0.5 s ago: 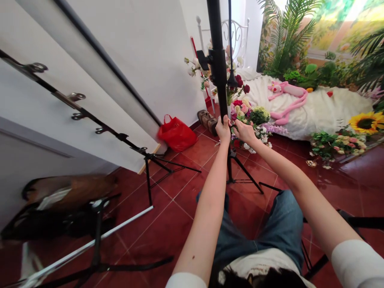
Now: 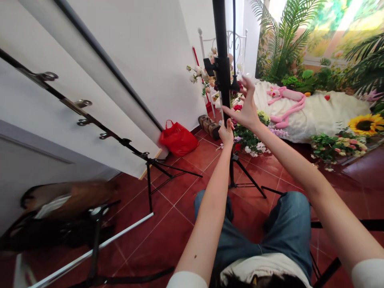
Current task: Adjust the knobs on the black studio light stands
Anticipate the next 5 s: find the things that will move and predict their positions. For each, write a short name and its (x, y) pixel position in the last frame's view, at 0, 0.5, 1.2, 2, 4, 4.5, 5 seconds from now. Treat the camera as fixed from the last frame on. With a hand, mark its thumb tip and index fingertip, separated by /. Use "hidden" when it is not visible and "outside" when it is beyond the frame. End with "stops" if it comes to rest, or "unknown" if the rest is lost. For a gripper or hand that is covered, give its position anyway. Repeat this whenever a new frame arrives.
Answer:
black light stand with dome reflector lamp: (226, 102) (225, 113) (224, 112) (226, 115) (227, 116) (265, 138) (322, 171)
left hand: (228, 118)/(232, 126) (235, 121)/(234, 126) (236, 126)/(227, 119) (233, 127)/(225, 119) (234, 127)/(230, 125) unknown
right hand: (224, 108)/(228, 85) (218, 88)/(215, 65) (223, 121)/(220, 103) (228, 127)/(222, 106) unknown

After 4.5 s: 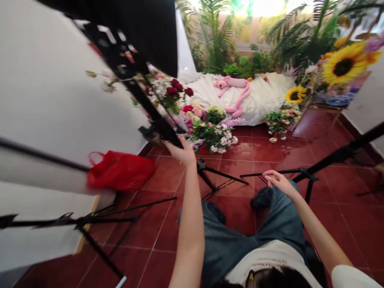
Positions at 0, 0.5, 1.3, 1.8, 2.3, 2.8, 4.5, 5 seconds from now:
black light stand with dome reflector lamp: (213, 140) (287, 153) stops
black light stand with LED head: (345, 152) (345, 152) (372, 129) (373, 131) (372, 124) (369, 120) (374, 132) (377, 131)
right hand: (266, 177)/(264, 176) (354, 191)/(348, 192) (367, 158)/(373, 160) (361, 159)/(369, 164) (356, 151)/(353, 156) (355, 151)/(353, 152) (351, 131)/(369, 114) (350, 156)/(356, 162)

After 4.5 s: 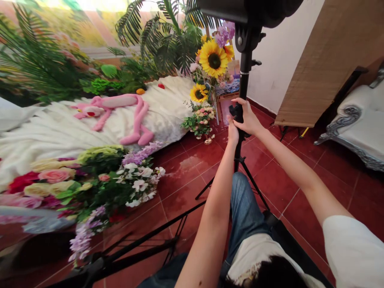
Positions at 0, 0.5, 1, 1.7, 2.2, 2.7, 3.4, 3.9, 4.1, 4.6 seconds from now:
black light stand with LED head: (240, 116) (239, 115) (239, 116) (242, 114) (186, 218) stops
left hand: (233, 112)/(242, 118) (233, 114)/(245, 123) (232, 113)/(245, 122) (233, 114)/(245, 123) (218, 174)/(221, 175) outside outside outside outside outside
right hand: (232, 120)/(232, 101) (244, 139)/(251, 140) (247, 132)/(248, 139) (245, 138)/(253, 139) (246, 137)/(252, 139) (209, 160)/(218, 165) (28, 275)/(31, 281) outside outside outside

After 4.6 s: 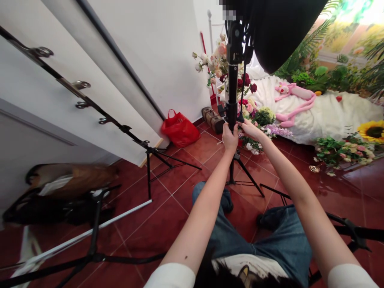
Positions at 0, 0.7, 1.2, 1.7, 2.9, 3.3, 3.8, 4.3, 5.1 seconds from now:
black light stand with dome reflector lamp: (232, 114) (231, 115) (230, 113) (226, 110) (230, 112) stops
right hand: (237, 123)/(239, 125) (245, 114)/(247, 112) (227, 121)/(230, 121) (228, 93)/(228, 87) (240, 119)/(234, 116) (241, 119)/(242, 117) (238, 123)/(238, 122) (242, 115)/(243, 118) (254, 129)/(249, 137)

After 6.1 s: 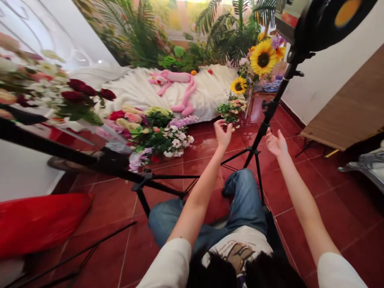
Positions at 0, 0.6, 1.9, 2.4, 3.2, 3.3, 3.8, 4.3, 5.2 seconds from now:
black light stand with LED head: (266, 122) (270, 114) (273, 108) (271, 111) stops
left hand: (229, 125)/(223, 123) (269, 119)/(268, 118) stops
right hand: (278, 128)/(267, 132) (271, 125)/(270, 130) (270, 103)/(270, 103) (280, 99)/(279, 98) (272, 128)/(268, 137) (272, 128)/(269, 137) (271, 139)/(272, 141) (268, 136)/(272, 133) (268, 131)/(271, 137)

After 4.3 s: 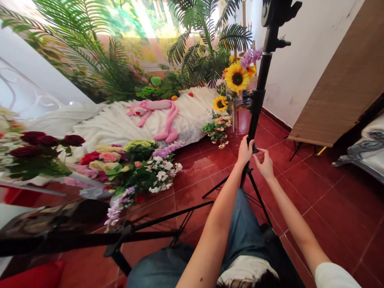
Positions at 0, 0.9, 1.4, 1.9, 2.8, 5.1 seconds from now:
black light stand with LED head: (253, 127) (253, 128) (251, 129) (252, 141) stops
left hand: (252, 140)/(251, 136) (252, 140)/(251, 136) (253, 140)/(250, 135) (211, 225)/(210, 227) (10, 258)/(3, 252) unknown
right hand: (254, 156)/(258, 150) (254, 150)/(258, 154) (254, 148)/(257, 156) (256, 149)/(258, 157) (116, 216)/(126, 219) outside

